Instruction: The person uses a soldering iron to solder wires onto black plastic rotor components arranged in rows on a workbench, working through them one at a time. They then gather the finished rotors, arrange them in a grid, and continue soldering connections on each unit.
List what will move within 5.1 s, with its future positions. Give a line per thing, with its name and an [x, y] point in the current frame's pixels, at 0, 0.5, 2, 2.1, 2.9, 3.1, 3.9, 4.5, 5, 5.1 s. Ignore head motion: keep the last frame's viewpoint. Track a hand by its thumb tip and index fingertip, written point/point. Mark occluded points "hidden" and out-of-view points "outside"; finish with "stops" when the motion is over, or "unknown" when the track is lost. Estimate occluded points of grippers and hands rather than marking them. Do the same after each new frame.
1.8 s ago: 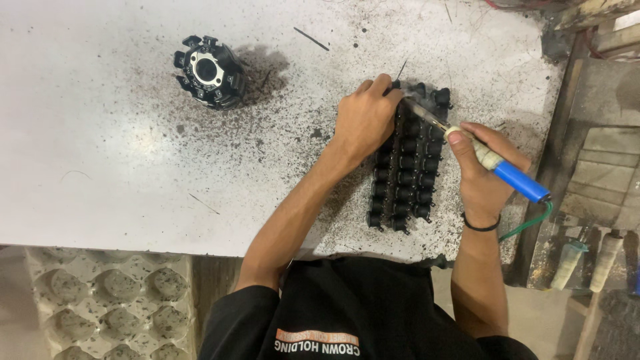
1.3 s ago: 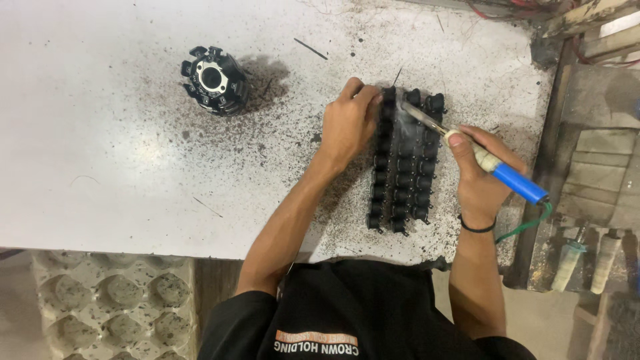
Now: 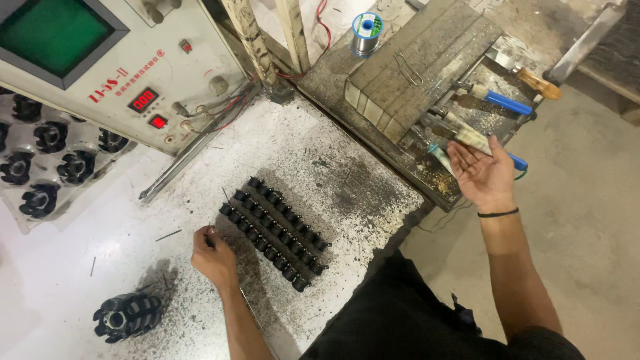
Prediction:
blue-handled soldering iron: [478, 141] [443, 145] stops
test probes with red leads: hidden hidden hidden hidden hidden hidden hidden hidden [373, 205] [354, 197]
thin piece of solder wire: [248, 306] [249, 304] hidden hidden hidden hidden [400, 305] hidden hidden hidden
left hand: [211, 230]/[212, 229] [212, 226]/[213, 225] [222, 266]/[222, 260] [225, 271]/[225, 265] [337, 274]/[351, 271] [427, 289]/[441, 280] [388, 310]/[394, 303] [281, 298]/[293, 289] [214, 310]/[214, 303] [214, 309]/[215, 303]
right hand: [493, 136]/[460, 142] [443, 88]/[446, 90] outside outside [349, 94]/[344, 88] [365, 114]/[359, 108] [411, 144]/[405, 136] [420, 142]/[416, 133] [354, 203]/[345, 197] [352, 205]/[344, 198]

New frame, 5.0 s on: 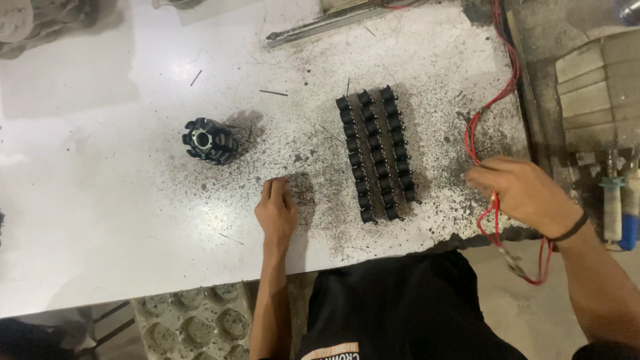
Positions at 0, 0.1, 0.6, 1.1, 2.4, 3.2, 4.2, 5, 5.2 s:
test probes with red leads: [497, 203] [485, 183] [460, 188] [459, 188] [450, 156] [458, 148] [449, 127] [446, 109] [440, 108]
right hand: [476, 188]/[473, 177] [476, 190]/[475, 177] [445, 193]/[448, 187] [444, 193]/[446, 185] [434, 159]/[437, 152] [442, 153]/[446, 146] [438, 130]/[443, 124] [434, 113]/[438, 107] [428, 112]/[432, 106]

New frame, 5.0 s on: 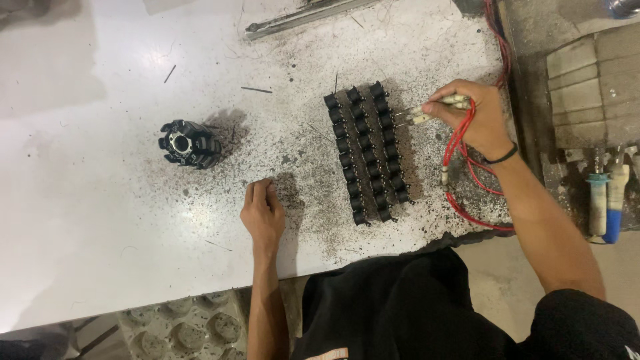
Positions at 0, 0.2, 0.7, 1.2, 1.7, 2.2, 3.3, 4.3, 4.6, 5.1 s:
test probes with red leads: [438, 106] [432, 105] [435, 89] [427, 87] [420, 73] [420, 73] [394, 73] [404, 104] [399, 108] [411, 127]
right hand: [426, 111]/[430, 103] [419, 109]/[423, 102] [425, 94]/[428, 86] [416, 91]/[419, 83] [408, 74]/[412, 68] [408, 77]/[412, 70] [381, 77]/[387, 70] [395, 109]/[398, 101] [390, 111]/[394, 103] [400, 129]/[403, 123]

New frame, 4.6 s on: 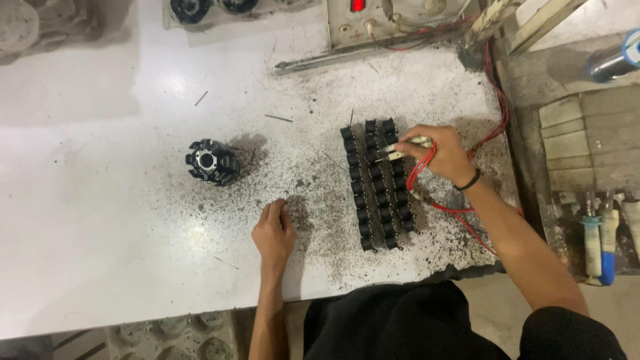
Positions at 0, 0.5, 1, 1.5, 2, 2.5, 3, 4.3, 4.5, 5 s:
test probes with red leads: [408, 146] [418, 164] [410, 162] [416, 177] [423, 194] [418, 193] [425, 211] [427, 226] [438, 241] [433, 241]
right hand: [399, 148]/[403, 141] [408, 165]/[411, 159] [400, 165]/[404, 159] [405, 178]/[408, 172] [414, 195]/[418, 188] [408, 194]/[410, 187] [415, 212]/[417, 205] [417, 230]/[419, 221] [429, 243]/[430, 236] [422, 244]/[425, 234]

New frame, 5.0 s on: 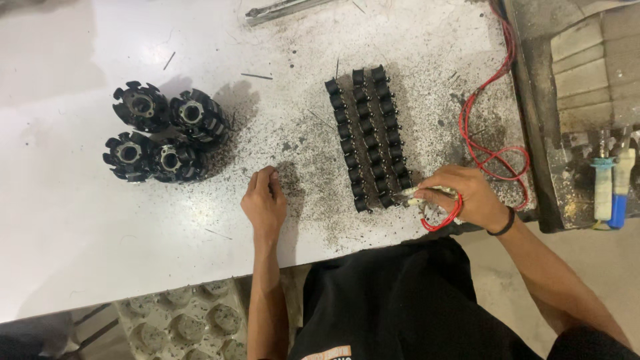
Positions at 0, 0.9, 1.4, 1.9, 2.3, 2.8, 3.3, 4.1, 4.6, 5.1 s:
test probes with red leads: [430, 193] [398, 199] [392, 183] [399, 167] [389, 167] [386, 150] [389, 134] [377, 117] [378, 102] [379, 92]
right hand: [419, 197]/[422, 187] [388, 206]/[391, 197] [386, 188]/[389, 180] [389, 172]/[395, 165] [380, 171]/[385, 163] [377, 154]/[382, 147] [379, 139]/[385, 132] [368, 121]/[374, 115] [371, 108]/[377, 101] [370, 97]/[376, 90]

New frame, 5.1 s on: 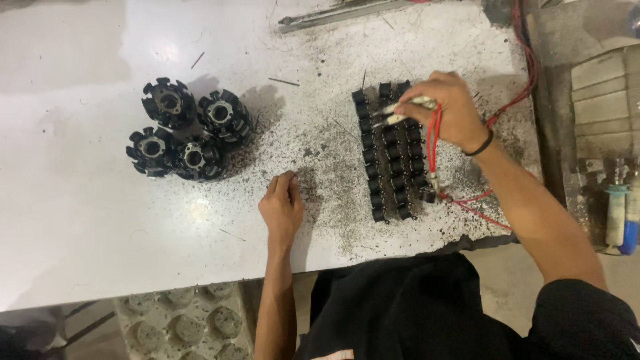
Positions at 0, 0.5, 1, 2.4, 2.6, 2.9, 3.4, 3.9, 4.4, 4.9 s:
test probes with red leads: [409, 108] [400, 100] [397, 81] hidden outside outside hidden hidden hidden hidden
thin piece of solder wire: hidden hidden hidden hidden hidden hidden [255, 220] [260, 209] [251, 207] [249, 214]
stack of black toothed rotor cores: [223, 117] [223, 117] [223, 117] [223, 117] [223, 117] [223, 117] [223, 117] [215, 111] [156, 106] [156, 106]
stack of black toothed rotor cores: [200, 159] [200, 159] [200, 159] [200, 159] [200, 159] [200, 159] [200, 159] [201, 152] [171, 154] [171, 154]
stack of black toothed rotor cores: [169, 103] [169, 103] [169, 103] [169, 103] [169, 103] [169, 103] [169, 103] [164, 97] [117, 83] [117, 83]
stack of black toothed rotor cores: [153, 151] [153, 151] [153, 151] [153, 151] [153, 151] [153, 151] [153, 151] [151, 145] [123, 136] [123, 136]
left hand: [292, 179]/[294, 175] [292, 176]/[294, 173] [292, 177]/[294, 173] [288, 175]/[291, 169] [300, 174]/[303, 168] [313, 210]/[308, 186] [245, 256]/[248, 252] [246, 244]/[252, 236] [244, 243]/[247, 230] [211, 274]/[231, 266]
right hand: [398, 112]/[404, 105] [390, 105]/[396, 98] [384, 86]/[390, 77] unknown

